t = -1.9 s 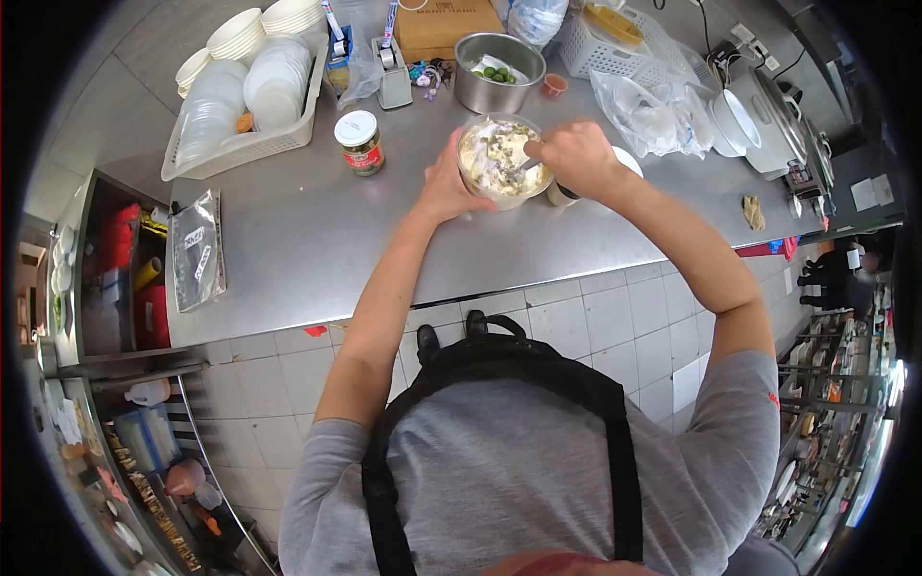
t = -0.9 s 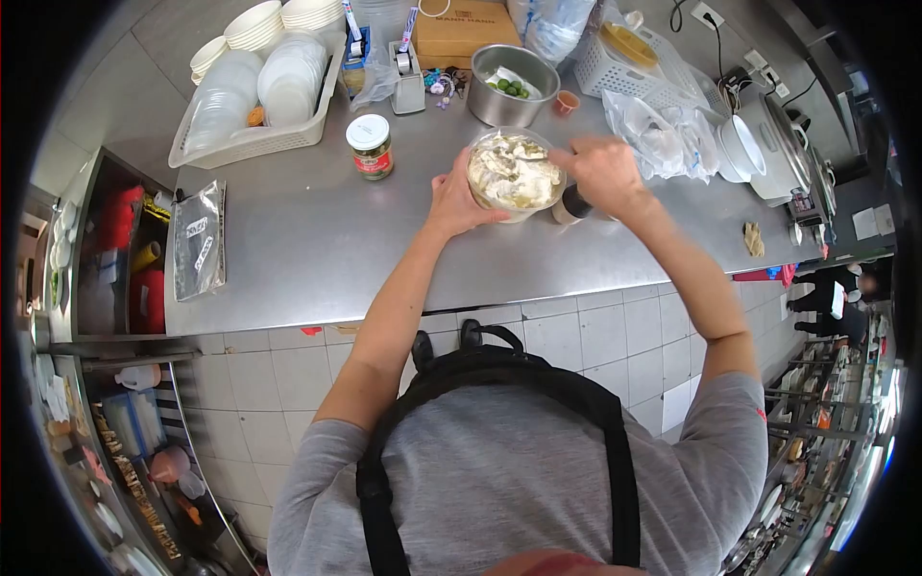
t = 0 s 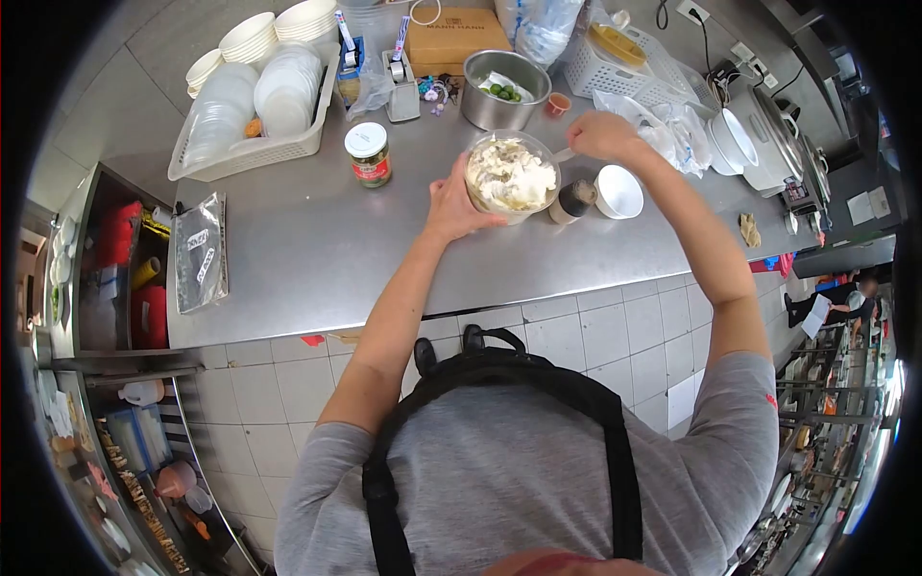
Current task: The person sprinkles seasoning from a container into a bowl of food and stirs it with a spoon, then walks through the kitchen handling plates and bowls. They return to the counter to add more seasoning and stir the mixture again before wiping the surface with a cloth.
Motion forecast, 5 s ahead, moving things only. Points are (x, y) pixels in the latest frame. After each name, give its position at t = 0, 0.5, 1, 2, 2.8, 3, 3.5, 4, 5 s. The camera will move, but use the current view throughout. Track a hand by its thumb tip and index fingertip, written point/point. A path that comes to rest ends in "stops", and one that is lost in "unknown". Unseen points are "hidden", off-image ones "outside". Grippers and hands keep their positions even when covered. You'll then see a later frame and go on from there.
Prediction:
metal spoon: (560, 156) (566, 133) (531, 171) hidden hidden hidden (547, 129) stops
beige wiping cloth: (749, 229) (749, 229) (749, 229) (749, 229) (746, 227) (746, 226) (680, 237) (560, 274) (412, 256)
left hand: (504, 228)/(468, 151) (504, 230)/(467, 150) (504, 224)/(466, 151) (505, 216)/(472, 155) (383, 304)/(349, 285) (293, 417)/(272, 414) (457, 282)/(436, 265) (390, 294)/(375, 262) (400, 254)/(398, 241)
right hand: (580, 140)/(576, 142) (610, 128)/(594, 120) (552, 178)/(542, 174) (561, 142)/(553, 134) (746, 226)/(754, 233) (737, 224)/(740, 212) (675, 253)/(680, 242) (564, 285)/(563, 264) (555, 212)/(582, 182)

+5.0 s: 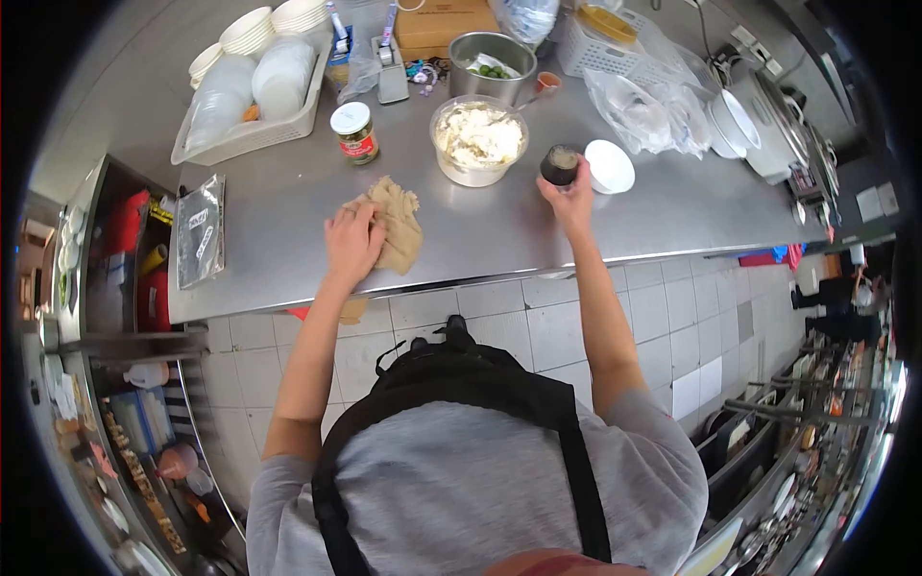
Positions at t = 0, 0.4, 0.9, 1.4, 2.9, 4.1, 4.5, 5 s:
seasoning shaker with black cap: (560, 166) (515, 101) (500, 86) (486, 97) (486, 81) (499, 97) (491, 99) (506, 89)
beige wiping cloth: (389, 223) (381, 219) (372, 212) (371, 212) (377, 211) (400, 202) stops
left hand: (382, 225)/(380, 213) (392, 245)/(383, 218) (392, 230)/(382, 210) (395, 233)/(382, 205) (397, 232)/(384, 202) (407, 220)/(395, 173) (405, 216)/(402, 176) (405, 213)/(402, 175)
right hand: (538, 183)/(566, 154) (541, 102)/(509, 82) (523, 94)/(493, 69) (507, 96)/(477, 78) (510, 85)/(480, 65) (527, 106)/(498, 73) (513, 101)/(486, 80) (526, 99)/(506, 74)

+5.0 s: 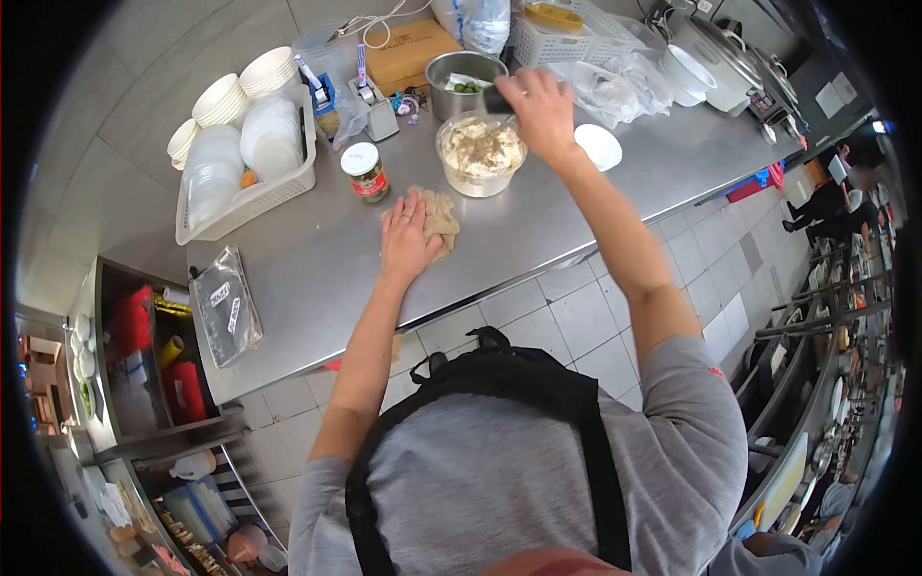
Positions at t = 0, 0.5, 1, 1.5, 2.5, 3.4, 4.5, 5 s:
seasoning shaker with black cap: (500, 99) (504, 105) (660, 140) (697, 216) (782, 454) (813, 532) hidden hidden
beige wiping cloth: (434, 222) (432, 222) (506, 235) (558, 177) hidden hidden hidden hidden
left hand: (434, 236)/(421, 201) (435, 237)/(420, 203) (520, 252)/(496, 213) (567, 184)/(549, 159) (758, 330)/(780, 312) (800, 394)/(809, 394) (762, 379)/(761, 372) (744, 451)/(737, 457)
right hand: (520, 104)/(499, 86) (521, 119)/(512, 87) (643, 142)/(667, 131) (680, 218)/(697, 210) (780, 441)/(783, 456) (817, 520)/(809, 539) unknown

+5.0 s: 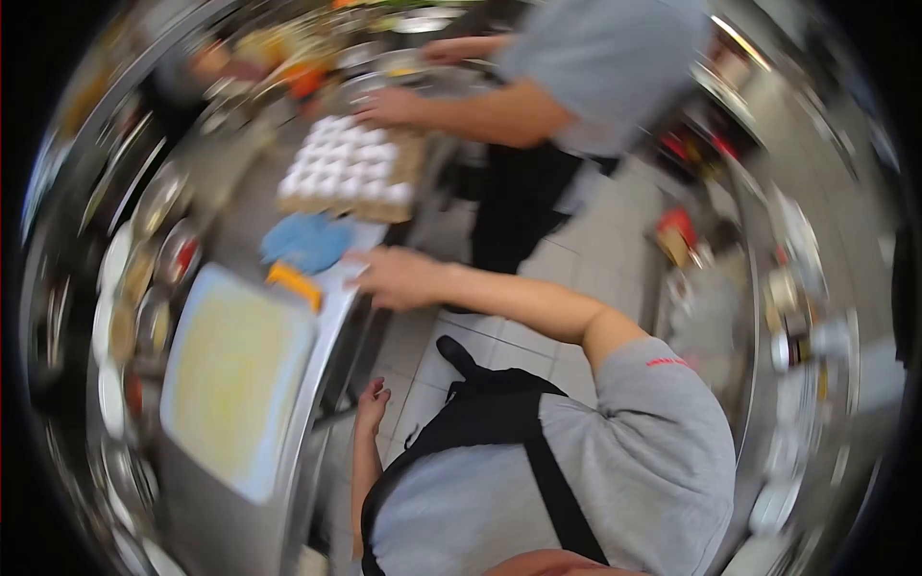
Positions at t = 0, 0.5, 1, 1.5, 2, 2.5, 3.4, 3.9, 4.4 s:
left hand: (388, 390)/(384, 378) (612, 293)/(621, 293) (687, 239)/(693, 259) (713, 180)/(713, 190) (757, 167)/(756, 174) (734, 154)/(729, 149) (735, 162)/(725, 166) stops
right hand: (381, 305)/(350, 289) (605, 318)/(611, 295) (776, 343)/(778, 342) (815, 318)/(817, 318) (831, 326)/(832, 331) (823, 246)/(824, 255) (811, 208)/(812, 216) (807, 209)/(808, 218) (798, 216)/(799, 219)

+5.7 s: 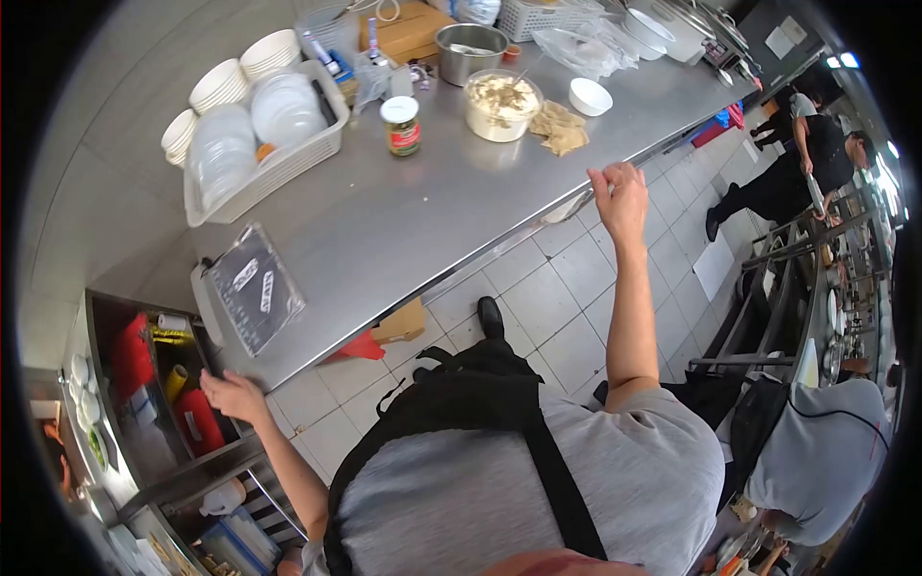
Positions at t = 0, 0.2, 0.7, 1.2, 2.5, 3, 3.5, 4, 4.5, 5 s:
metal spoon: (521, 78) (521, 78) (525, 74) hidden (521, 73) (543, 77) (523, 66) (543, 75) (525, 84) (534, 58)
left hand: (224, 370)/(201, 370) (271, 297)/(234, 291) (511, 146)/(452, 116) (514, 134)/(452, 106) (516, 140)/(467, 96) (515, 139)/(469, 96) (518, 137)/(471, 94) (514, 139)/(461, 100) (504, 141)/(455, 97) (492, 150)/(441, 103)
right hand: (594, 175)/(601, 173) (602, 110)/(597, 92) (543, 65)/(536, 64) (550, 46)/(541, 41) (553, 71)/(540, 66) (559, 65)/(555, 71) (555, 62)/(540, 60) (565, 65)/(560, 70) (549, 81)/(537, 80) (557, 47)/(550, 48)

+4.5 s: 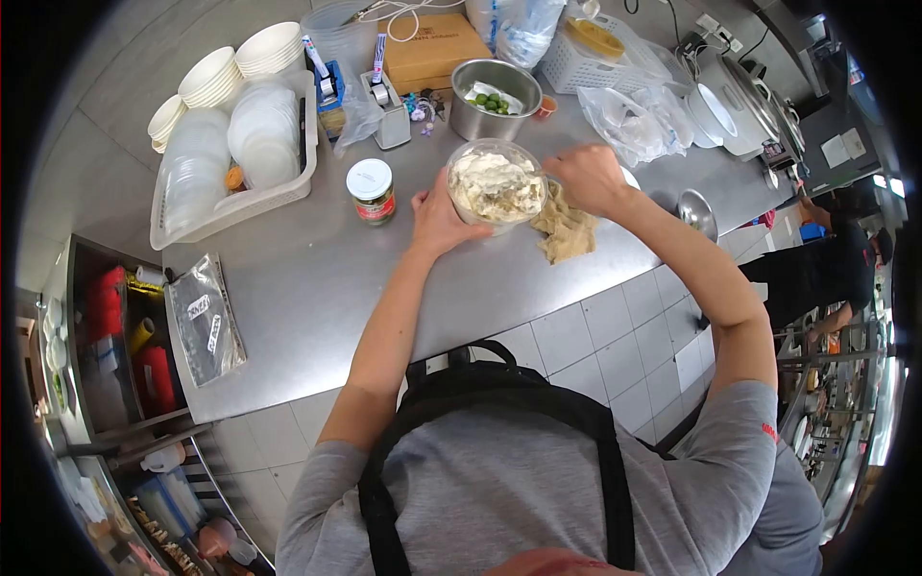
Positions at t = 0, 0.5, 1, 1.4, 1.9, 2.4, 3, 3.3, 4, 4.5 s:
clear plastic tub of creamy mixture: (496, 186) (492, 190) (493, 189) (485, 190) (486, 187) (480, 193) (479, 189) stops
metal spoon: (537, 174) (554, 153) (530, 184) (542, 160) (526, 177) (511, 153) (528, 163) (502, 152) (506, 146) (526, 179)
left hand: (491, 237)/(450, 165) (474, 244)/(429, 170) (496, 239)/(446, 169) (481, 245)/(420, 180) (493, 238)/(437, 178) (472, 247)/(434, 168) (487, 242)/(427, 184) (473, 241)/(433, 164) (473, 238)/(412, 174) (477, 235)/(418, 166)
right hand: (568, 179)/(554, 172) (590, 146)/(581, 143) (557, 185)/(556, 182) (576, 152)/(572, 151) (546, 175)/(550, 170) (562, 133)/(550, 130) (553, 148)/(556, 141) (543, 137)/(534, 133) (551, 123)/(539, 118) (542, 165)/(548, 165)

